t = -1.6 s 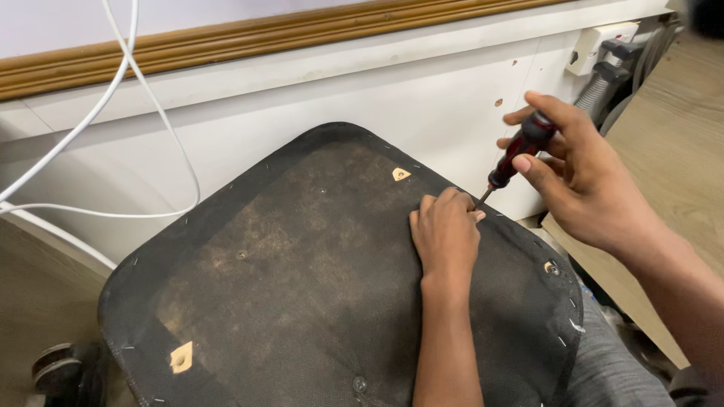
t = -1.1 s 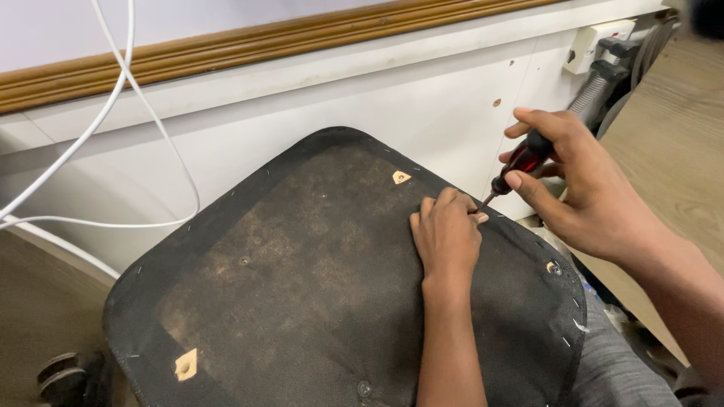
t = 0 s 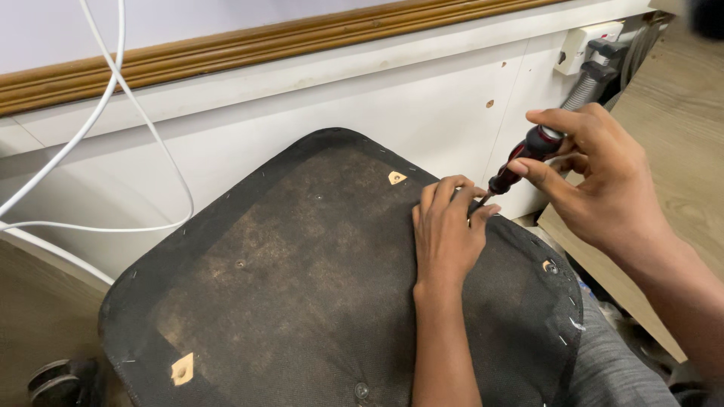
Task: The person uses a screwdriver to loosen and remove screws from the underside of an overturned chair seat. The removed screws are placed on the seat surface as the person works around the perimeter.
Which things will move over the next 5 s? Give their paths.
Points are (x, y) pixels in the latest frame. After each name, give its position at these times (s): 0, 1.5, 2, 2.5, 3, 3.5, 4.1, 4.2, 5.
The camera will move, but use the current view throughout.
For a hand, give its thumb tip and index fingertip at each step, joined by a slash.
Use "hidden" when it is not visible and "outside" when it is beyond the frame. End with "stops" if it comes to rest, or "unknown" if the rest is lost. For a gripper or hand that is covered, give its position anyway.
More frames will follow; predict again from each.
red and black screwdriver: (519, 164) (519, 164) (518, 158) (517, 159) (519, 159) (493, 168) (504, 156) stops
left hand: (496, 209)/(483, 200) (515, 191)/(505, 160) (508, 184)/(501, 156) (513, 191)/(497, 163) (514, 188)/(500, 173) (502, 192)/(491, 183) (502, 184)/(490, 168) (503, 184)/(488, 171) (498, 179)/(487, 165)
right hand: (520, 167)/(532, 114) (513, 162)/(541, 110) (517, 178)/(543, 116) (515, 170)/(540, 115) (515, 169)/(552, 117) (503, 184)/(501, 132) (501, 181)/(525, 112) (513, 174)/(522, 120) (505, 173)/(525, 116)

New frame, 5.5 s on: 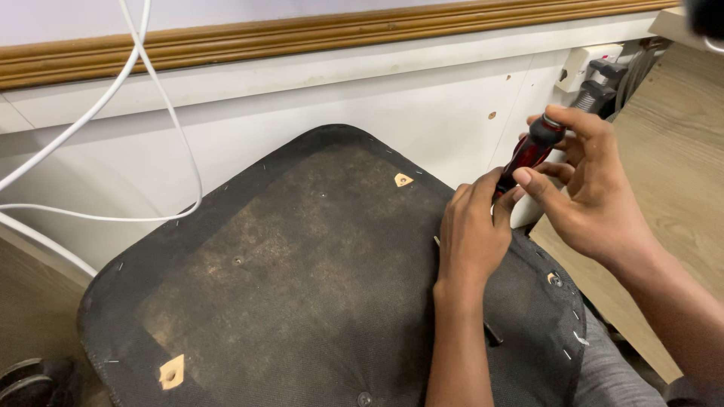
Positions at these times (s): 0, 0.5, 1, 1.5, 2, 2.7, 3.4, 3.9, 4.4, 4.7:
left hand: (524, 186)/(503, 169) (531, 193)/(507, 171) (505, 199)/(497, 193) (483, 218)/(480, 211) (483, 219)/(482, 211) (487, 220)/(480, 209) (492, 225)/(478, 202) (485, 230)/(477, 205) (493, 204)/(484, 202) (515, 174)/(503, 147)
right hand: (523, 178)/(555, 113) (528, 167)/(558, 107) (526, 184)/(563, 100) (529, 167)/(565, 103) (540, 173)/(565, 102) (529, 161)/(565, 100) (528, 175)/(550, 144) (525, 175)/(571, 125) (543, 152)/(570, 118) (553, 141)/(566, 102)

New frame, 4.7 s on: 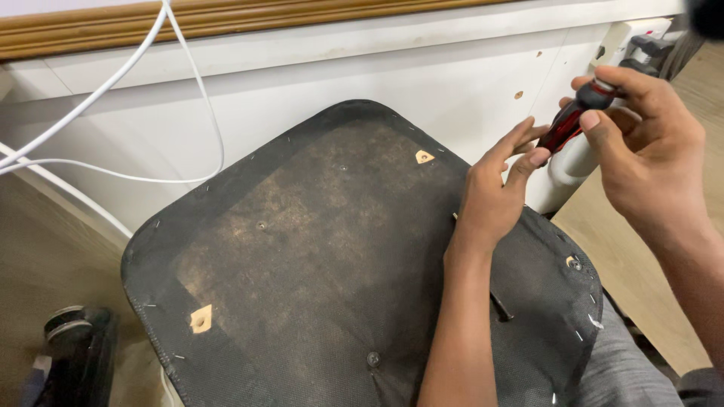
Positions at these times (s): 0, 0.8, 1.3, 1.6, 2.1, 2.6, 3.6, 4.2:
red and black screwdriver: (565, 128) (559, 139) (564, 140) (570, 137) (578, 142) (568, 148) stops
left hand: (543, 153)/(532, 125) (571, 168)/(549, 142) (557, 163)/(547, 158) (550, 160)/(551, 153) (558, 174)/(543, 161) (569, 176)/(538, 163) (562, 168)/(546, 163) (550, 172)/(547, 161)
right hand: (587, 118)/(604, 76) (579, 128)/(616, 86) (554, 154)/(601, 91) (571, 150)/(619, 82) (599, 139)/(645, 85) (582, 149)/(616, 94) (578, 152)/(614, 101) (586, 151)/(617, 97)

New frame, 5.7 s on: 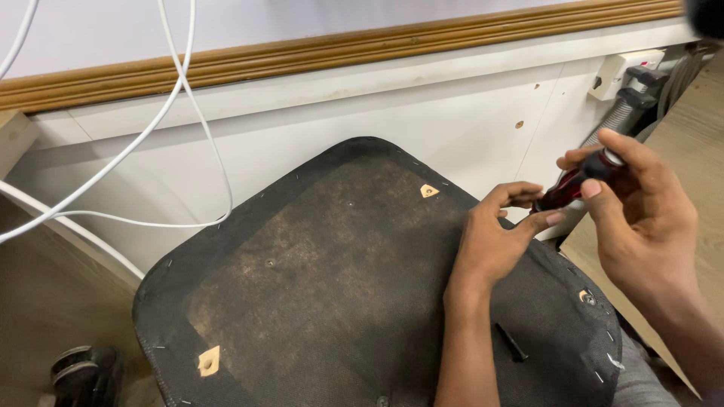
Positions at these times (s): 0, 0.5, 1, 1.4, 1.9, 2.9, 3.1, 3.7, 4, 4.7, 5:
red and black screwdriver: (565, 189) (565, 185) (567, 184) (568, 187) (579, 181) (564, 174) (580, 192) (576, 180) (567, 182) stops
left hand: (565, 219)/(540, 194) (553, 208)/(546, 198) (507, 197)/(513, 185) (508, 247)/(506, 240) (512, 242)/(503, 242) (510, 242)/(507, 235) (514, 245)/(503, 245) (515, 247)/(508, 236) stops
right hand: (589, 185)/(605, 136) (566, 181)/(589, 129) (575, 188)/(604, 132) (589, 179)/(607, 134) (593, 177)/(614, 126) (569, 183)/(592, 126) (577, 174)/(603, 141) (595, 173)/(631, 133) (584, 181)/(606, 135) (575, 175)/(598, 131) (578, 171)/(598, 124)

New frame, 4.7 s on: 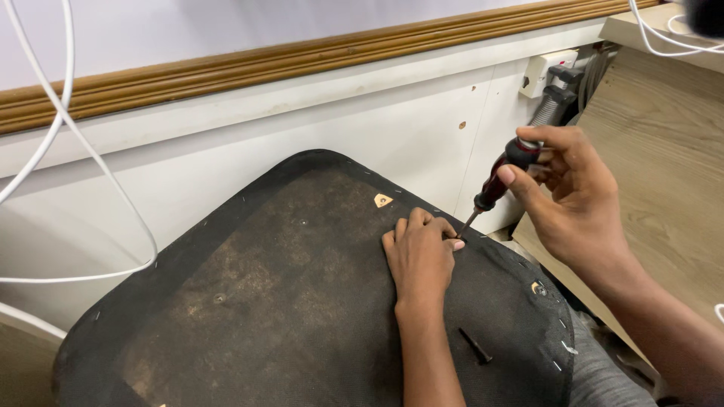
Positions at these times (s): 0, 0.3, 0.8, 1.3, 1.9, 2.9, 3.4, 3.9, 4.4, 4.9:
left hand: (459, 244)/(452, 240) (460, 244)/(454, 237) (463, 239)/(450, 238) (456, 241)/(454, 238) (456, 239)/(454, 237) (486, 255)/(456, 235) (400, 205)/(400, 216) (410, 206)/(409, 216) (437, 212)/(440, 199) (488, 201)/(472, 188)
right hand: (503, 173)/(517, 130) (505, 169)/(517, 124) (498, 180)/(515, 126) (506, 172)/(518, 134) (515, 169)/(522, 122) (500, 176)/(518, 130) (504, 172)/(521, 120) (512, 167)/(516, 123) (495, 169)/(512, 116) (490, 178)/(504, 128)

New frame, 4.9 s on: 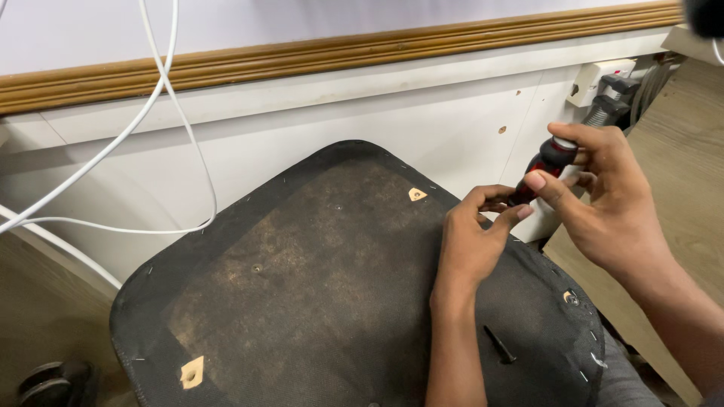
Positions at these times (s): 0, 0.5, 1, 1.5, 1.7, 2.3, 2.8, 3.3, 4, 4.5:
left hand: (532, 206)/(515, 192) (533, 211)/(516, 197) (528, 200)/(514, 178) (527, 205)/(522, 191) (537, 209)/(517, 180) (522, 209)/(514, 198) (528, 215)/(508, 199) (522, 199)/(518, 179) (531, 200)/(522, 186) (495, 241)/(491, 231)
right hand: (537, 182)/(557, 133) (540, 174)/(555, 133) (554, 177)/(561, 127) (548, 172)/(564, 125) (553, 177)/(561, 125) (544, 180)/(553, 123) (535, 179)/(542, 139) (546, 174)/(556, 127) (530, 188)/(549, 133) (554, 177)/(572, 136)

